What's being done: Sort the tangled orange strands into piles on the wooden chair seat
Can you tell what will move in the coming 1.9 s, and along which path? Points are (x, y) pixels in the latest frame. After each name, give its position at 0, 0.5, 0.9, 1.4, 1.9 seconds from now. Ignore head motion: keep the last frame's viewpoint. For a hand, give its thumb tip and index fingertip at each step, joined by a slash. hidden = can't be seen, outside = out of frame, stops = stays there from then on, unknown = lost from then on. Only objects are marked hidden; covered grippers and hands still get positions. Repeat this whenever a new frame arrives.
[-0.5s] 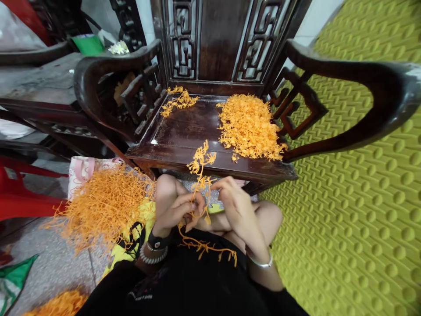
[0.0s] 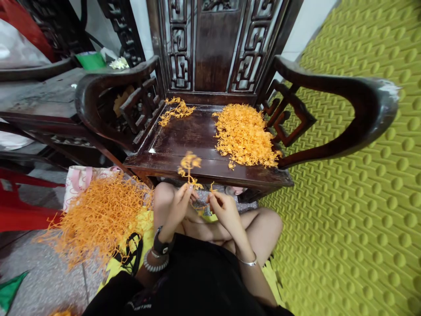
branched orange strand: (191, 177) (200, 184) (210, 199) (195, 204) (209, 201)
left hand: (193, 185)/(195, 194) (206, 195)/(205, 204) (212, 212)/(208, 226) (193, 209)/(189, 224) (208, 206)/(205, 222)
right hand: (210, 192)/(209, 206) (200, 196)/(203, 190) (213, 198)/(228, 214) (410, 186)/(376, 213) (238, 186)/(203, 197)

